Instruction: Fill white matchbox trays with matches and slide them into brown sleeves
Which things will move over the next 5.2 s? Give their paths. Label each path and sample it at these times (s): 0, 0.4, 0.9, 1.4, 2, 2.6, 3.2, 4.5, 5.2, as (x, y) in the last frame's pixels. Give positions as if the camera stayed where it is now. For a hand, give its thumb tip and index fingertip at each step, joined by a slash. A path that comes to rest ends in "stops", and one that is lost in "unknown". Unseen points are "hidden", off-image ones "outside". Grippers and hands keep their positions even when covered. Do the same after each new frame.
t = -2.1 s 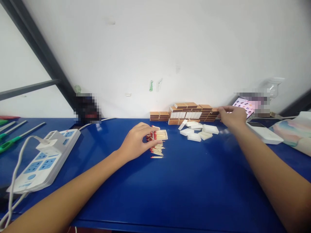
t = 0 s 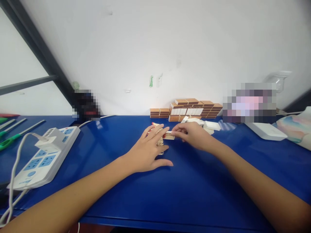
white matchbox tray: (169, 136) (168, 136) (170, 138) (169, 138) (173, 135) (179, 135) (173, 134) (170, 136) (169, 136)
bunch of red-tipped matches: (168, 137) (174, 152) stops
left hand: (174, 167)/(169, 149) (173, 167)/(169, 147) (173, 166)/(169, 149) (170, 160)/(163, 153) (170, 157)/(163, 156) (168, 163)/(176, 163) (182, 178)/(181, 161) (176, 168)/(175, 154) (174, 165)/(175, 151)
right hand: (171, 133)/(173, 136) (171, 137)/(173, 139) (173, 134)/(173, 136) (174, 132)/(185, 140) (178, 132)/(181, 136) (184, 133)/(189, 136) (176, 133)/(177, 133) (174, 141)/(180, 144) (169, 140)/(168, 144)

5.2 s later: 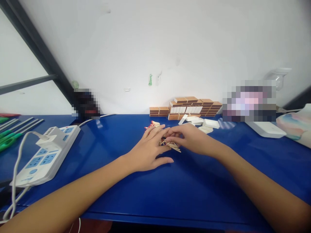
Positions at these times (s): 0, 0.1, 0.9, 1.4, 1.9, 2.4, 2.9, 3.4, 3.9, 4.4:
white matchbox tray: (168, 134) (169, 135) (169, 135) (169, 134) (169, 134) (170, 134) (169, 138) (169, 139) (176, 131) (169, 137)
left hand: (173, 162)/(174, 148) (173, 162)/(173, 149) (174, 164)/(173, 152) (174, 163)/(171, 153) (174, 163)/(175, 153) (166, 145)/(167, 141) (169, 160)/(172, 154) (170, 161)/(171, 154) (169, 158)/(172, 151) (166, 150)/(171, 143)
right hand: (168, 138)/(167, 142) (170, 134)/(174, 140) (174, 141)/(177, 143) (176, 143)/(179, 144) (173, 132)/(176, 133) (171, 138)/(173, 133) (170, 141)/(173, 139) (169, 144)/(174, 138) (176, 132)/(179, 133) (175, 128)/(170, 138)

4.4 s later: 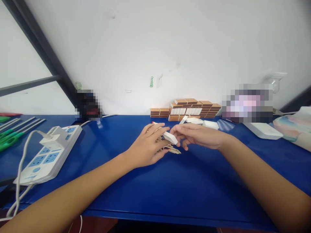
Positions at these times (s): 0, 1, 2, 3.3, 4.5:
white matchbox tray: (170, 138) (165, 135) (224, 105) hidden hidden
left hand: (167, 150)/(172, 143) (166, 148)/(165, 143) (167, 150)/(172, 144) (146, 123)/(147, 119) (146, 128)/(148, 123)
right hand: (176, 128)/(171, 139) (167, 137)/(168, 136) (228, 103)/(232, 106) unknown

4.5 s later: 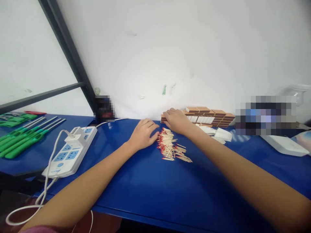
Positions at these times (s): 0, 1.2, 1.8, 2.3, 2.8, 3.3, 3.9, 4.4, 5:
brown matchbox sleeve: (165, 116) (178, 133) (182, 137) (192, 131) (193, 129) (192, 133) (194, 132) (244, 110) (233, 111)
white matchbox tray: hidden hidden (169, 139) (173, 135) (171, 135) (175, 136) (176, 134) (178, 135) (180, 138)
left hand: (158, 132)/(160, 128) (177, 141)/(175, 130) (178, 146)/(178, 132) (177, 141)/(175, 130) (177, 141)/(175, 130) (177, 143)/(177, 132) (176, 140)/(176, 130) (176, 143)/(176, 132) (178, 146)/(177, 135)
right hand: (166, 121)/(164, 118) (180, 140)/(182, 130) (183, 134)/(181, 142) (207, 120)/(207, 129) (196, 126)/(197, 135) (193, 131)/(195, 138) (195, 129)/(198, 137) (247, 109)/(245, 115) unknown

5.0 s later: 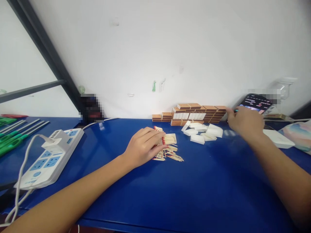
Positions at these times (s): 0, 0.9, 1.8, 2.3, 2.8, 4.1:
left hand: (167, 147)/(166, 135) (167, 148)/(169, 135) (171, 166)/(174, 159) (171, 165)/(174, 159) (170, 163)/(172, 158) (163, 138)/(164, 134)

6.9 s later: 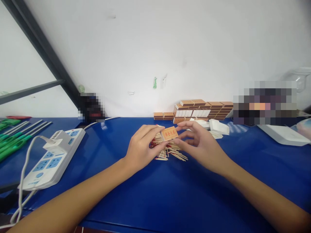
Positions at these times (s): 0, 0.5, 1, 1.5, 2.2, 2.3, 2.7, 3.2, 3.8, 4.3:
brown matchbox sleeve: (170, 133) (169, 137) (170, 138) (179, 129) (225, 100) (228, 100) (216, 100) (218, 101) stops
white matchbox tray: hidden (161, 139) (158, 141) (163, 134) (164, 133) (165, 132) (165, 133) (165, 135) (170, 141) (175, 136)
left hand: (169, 142)/(168, 129) (170, 143)/(169, 131) (171, 146)/(169, 131) (169, 142)/(166, 128) (169, 142)/(168, 127) (169, 142)/(168, 127) (168, 143)/(167, 128) (168, 144)/(169, 130) (172, 149)/(175, 134) (175, 167)/(176, 159)
right hand: (175, 140)/(177, 129) (176, 138)/(174, 137) (173, 139)/(170, 140) (182, 128)/(183, 133) (234, 99)/(236, 101) (234, 99)/(234, 101) (223, 99)/(223, 103) (225, 100)/(229, 102) (175, 135)/(179, 146) (180, 134)/(182, 137)

